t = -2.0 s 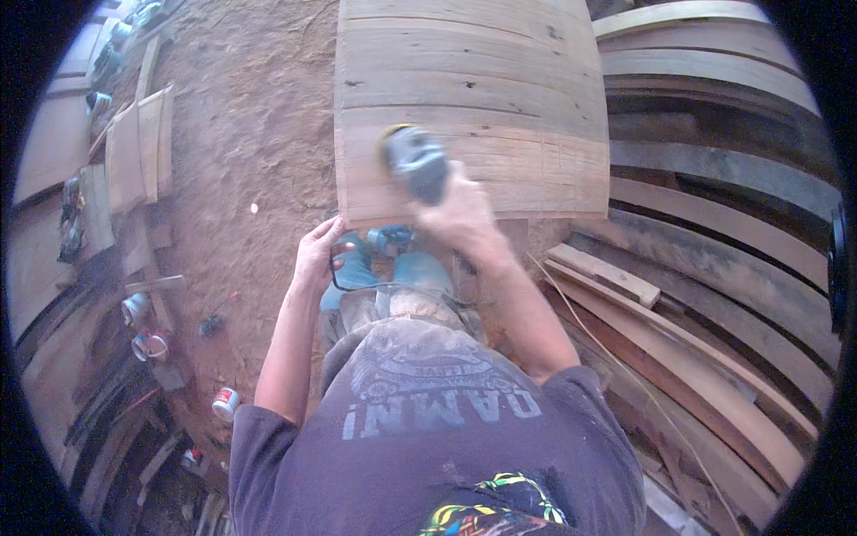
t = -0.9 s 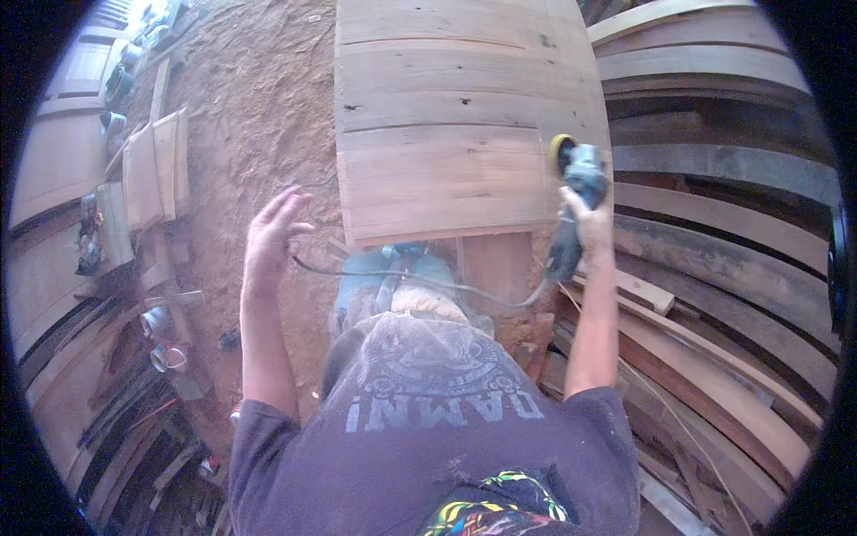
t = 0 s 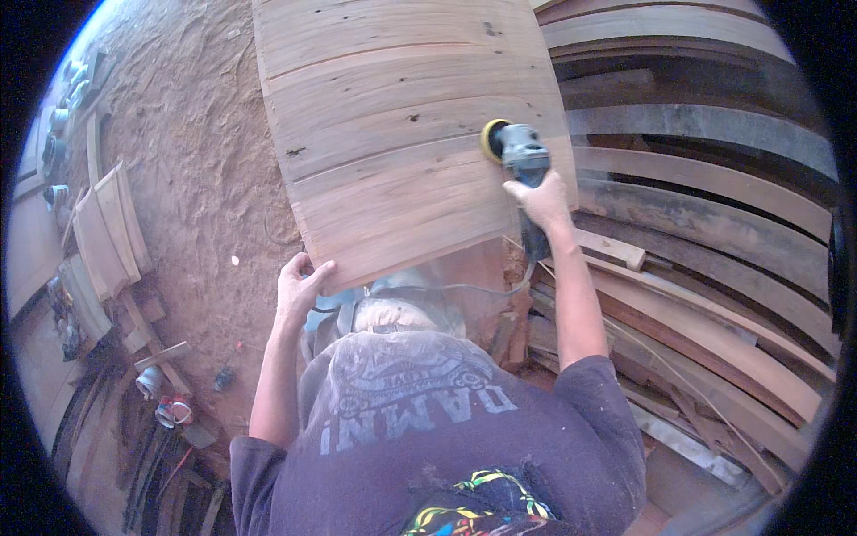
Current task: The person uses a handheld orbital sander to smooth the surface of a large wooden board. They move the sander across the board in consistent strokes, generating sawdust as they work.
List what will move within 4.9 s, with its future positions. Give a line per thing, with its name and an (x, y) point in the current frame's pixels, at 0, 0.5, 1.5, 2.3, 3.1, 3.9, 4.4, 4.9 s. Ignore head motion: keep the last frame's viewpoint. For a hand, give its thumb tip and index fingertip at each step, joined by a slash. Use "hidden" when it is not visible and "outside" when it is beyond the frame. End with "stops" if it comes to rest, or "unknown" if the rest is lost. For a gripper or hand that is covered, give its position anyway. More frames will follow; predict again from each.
handheld sander with yellow disc: (524, 161) (333, 164) (319, 145) (444, 111) (532, 102) (533, 91) (326, 92) (440, 70)
dark power cord: (415, 289) (363, 288) (373, 291) (393, 278) (403, 257) (448, 254) (418, 263) (389, 244)
left hand: (332, 262)/(324, 262) (340, 258)/(331, 260) (341, 260)/(331, 263) (342, 260)/(331, 261) (311, 240)/(302, 230) (328, 241)/(316, 242) (269, 292)/(286, 292) (264, 224)/(264, 219)
right hand: (510, 183)/(525, 179) (357, 196)/(380, 160) (338, 174)/(359, 138) (432, 142)/(446, 125) (503, 112)/(514, 112) (510, 102)/(524, 107) (334, 122)/(356, 83) (432, 95)/(454, 72)

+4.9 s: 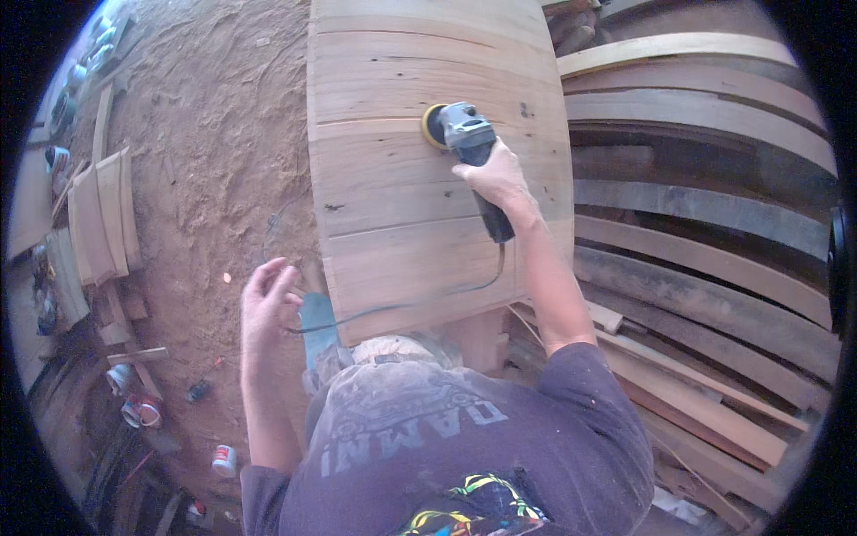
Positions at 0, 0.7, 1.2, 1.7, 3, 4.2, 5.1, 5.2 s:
handheld sander with yellow disc: (470, 142) (388, 123) (520, 146) (376, 144) (437, 163) (513, 197) (499, 219) (528, 222)
dark power cord: (402, 304) (412, 324) (426, 296) (401, 328) (413, 330) (432, 327) (413, 340) (417, 341)
left hand: (284, 269)/(280, 261) (331, 265)/(322, 265) (326, 272)/(318, 275) (333, 262)/(325, 263) (338, 263)/(329, 265) (335, 292)/(327, 298) (345, 317)/(339, 321) (342, 315)/(336, 319)
right hand: (460, 168)/(481, 145) (394, 158)/(411, 134) (510, 166)/(523, 159) (388, 175)/(410, 144) (433, 193)/(454, 166) (500, 223)/(512, 218) (486, 245)/(503, 229) (508, 242)/(520, 237)

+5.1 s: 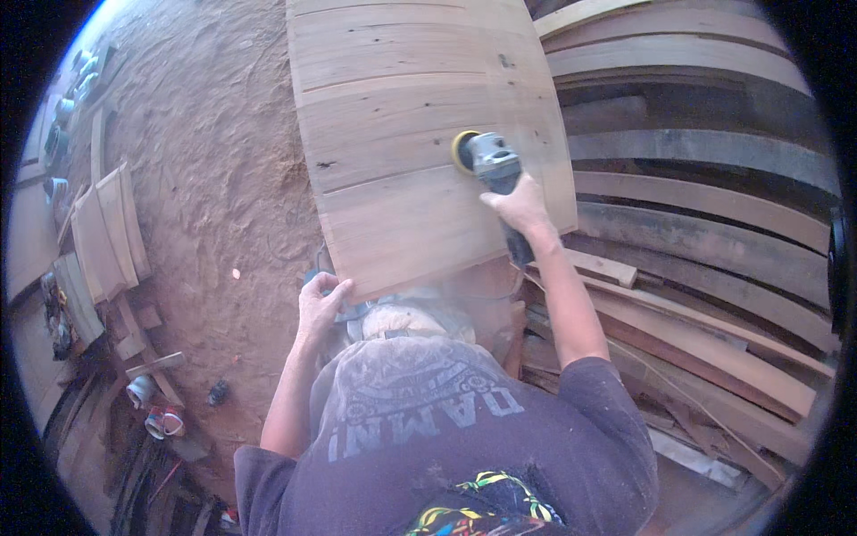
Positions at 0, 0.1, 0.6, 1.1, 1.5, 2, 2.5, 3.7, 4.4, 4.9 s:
handheld sander with yellow disc: (495, 167) (525, 169) (362, 215) (542, 190) (415, 233) (489, 236) (553, 216) (433, 98) (542, 109) (570, 112)
dark power cord: (422, 300) (427, 300) (386, 308) (445, 309) (384, 330) (414, 335) (401, 332) (372, 259) (460, 208) (463, 208)
left hand: (351, 282)/(345, 288) (347, 280)/(342, 286) (347, 284)/(342, 289) (339, 284)/(340, 288) (309, 303)/(325, 304) (314, 304)/(314, 295) (278, 347)/(241, 277) (221, 286)/(221, 225) (319, 217)/(326, 173) (325, 232)/(327, 187)
right hand: (485, 194)/(500, 178) (508, 190)/(519, 186) (380, 247)/(395, 214) (525, 209)/(537, 210) (424, 267)/(441, 233) (482, 262)/(501, 240) (540, 216)/(540, 213) (427, 125)/(451, 102) (531, 125)/(542, 118) (553, 117)/(558, 115)

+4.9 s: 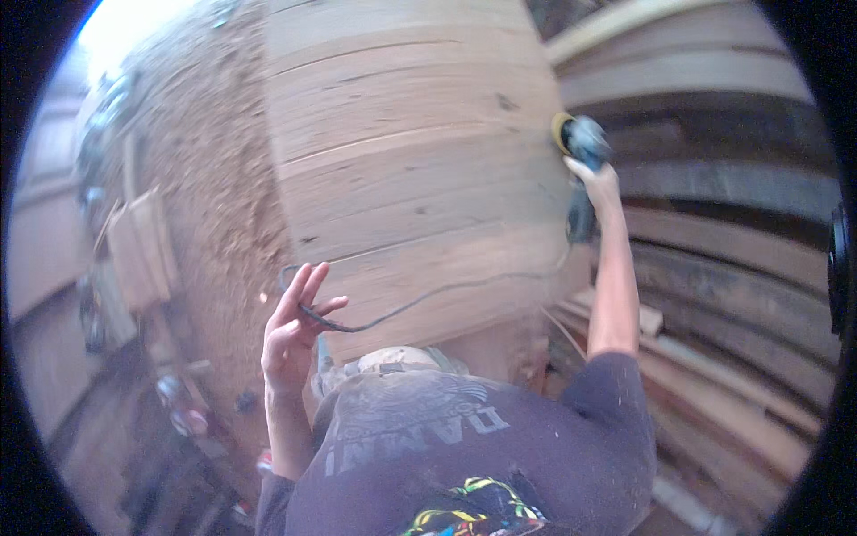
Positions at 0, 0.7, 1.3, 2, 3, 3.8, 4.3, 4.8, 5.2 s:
handheld sander with yellow disc: (584, 154) (367, 183) (534, 169) (522, 182) (522, 184) (493, 196) (386, 218) (517, 196) (576, 192)
dark power cord: (435, 291) (361, 349) (436, 312) (401, 346) (441, 328) (394, 360) (357, 368) (437, 342) (470, 328)
left hand: (292, 324)/(305, 267) (248, 342)/(257, 288) (304, 319)/(318, 262) (286, 341)/(289, 283) (315, 327)/(323, 266) (296, 368)/(292, 304) (280, 375)/(277, 312) (324, 350)/(325, 283) (350, 359)/(349, 292)
right hand: (563, 161)/(571, 157) (375, 219)/(396, 185) (525, 196)/(545, 175) (505, 195)/(514, 186) (514, 213)/(536, 190) (477, 223)/(491, 204) (398, 254)/(412, 218) (514, 228)/(532, 202) (562, 214)/(574, 200)

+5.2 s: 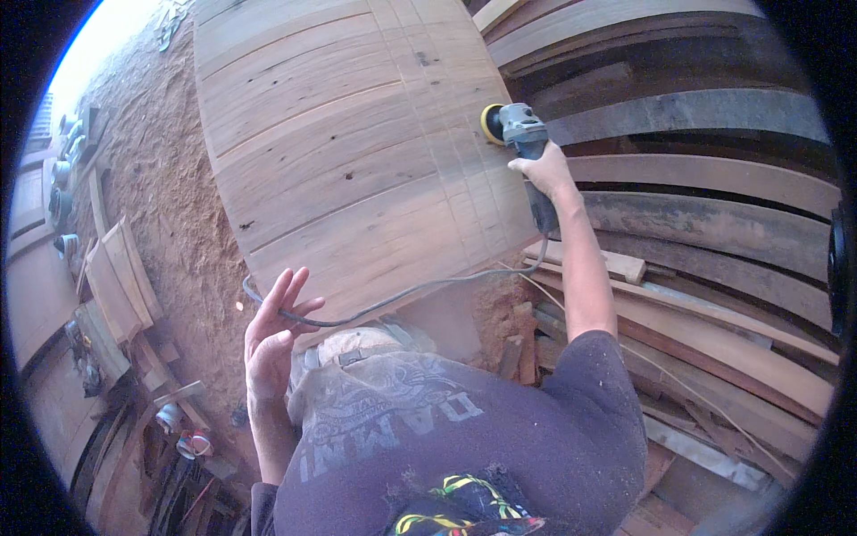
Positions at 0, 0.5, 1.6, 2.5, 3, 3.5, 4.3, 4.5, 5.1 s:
handheld sander with yellow disc: (524, 138) (425, 162) (497, 160) (285, 257) (384, 220) (508, 183) (353, 253) (288, 275) (408, 232)
dark power cord: (415, 288) (352, 351) (410, 316) (317, 381) (356, 370) (419, 337) (358, 410) (338, 410) (388, 386)
left hand: (289, 335)/(288, 270) (260, 374)/(247, 309) (290, 349)/(285, 282) (253, 400)/(240, 338) (256, 384)/(251, 320) (296, 369)/(292, 303) (283, 424)/(263, 366) (269, 426)/(251, 369) (289, 402)/(275, 343)
right hand: (512, 162)/(523, 147) (414, 196)/(428, 173) (489, 188)/(504, 167) (306, 288)/(320, 248) (392, 256)/(409, 220) (500, 214)/(514, 193) (365, 289)/(378, 248) (311, 309)/(318, 269) (416, 268)/(432, 231)

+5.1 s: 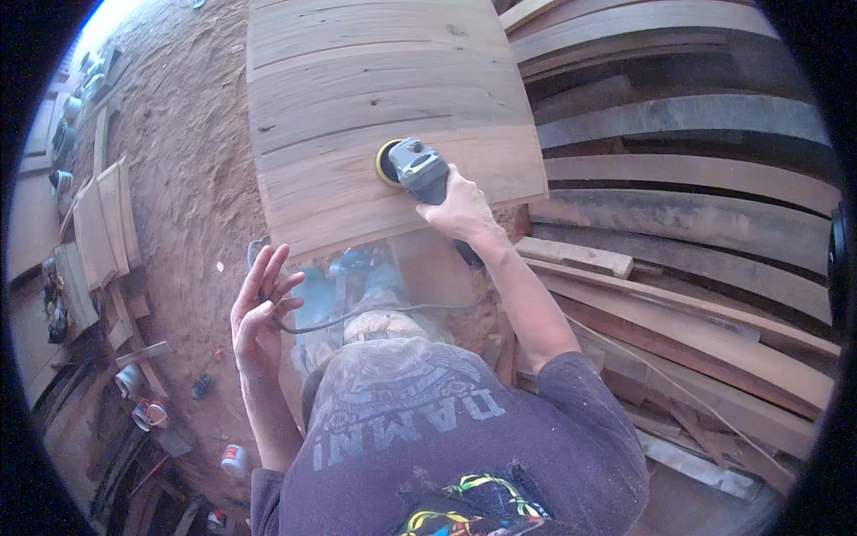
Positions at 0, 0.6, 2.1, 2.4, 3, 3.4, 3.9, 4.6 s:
handheld sander with yellow disc: (419, 172) (524, 169) (468, 191) (529, 189) (465, 212) (335, 249) (439, 225) (533, 204)
dark power cord: (382, 310) (447, 280) (421, 310) (453, 296) (373, 334) (314, 330) (385, 325) (460, 298)
left hand: (268, 306)/(266, 248) (321, 286)/(317, 228) (305, 296)/(304, 241) (338, 295)/(331, 240) (262, 330)/(259, 267) (214, 340)/(212, 279) (271, 314)/(274, 254) (350, 291)/(342, 237)
right hand: (423, 205)/(442, 177) (516, 193)/(531, 176) (469, 222)/(487, 195) (519, 211)/(536, 193) (453, 242)/(470, 216) (347, 283)/(364, 250) (440, 258)/(459, 231) (525, 228)/(541, 209)

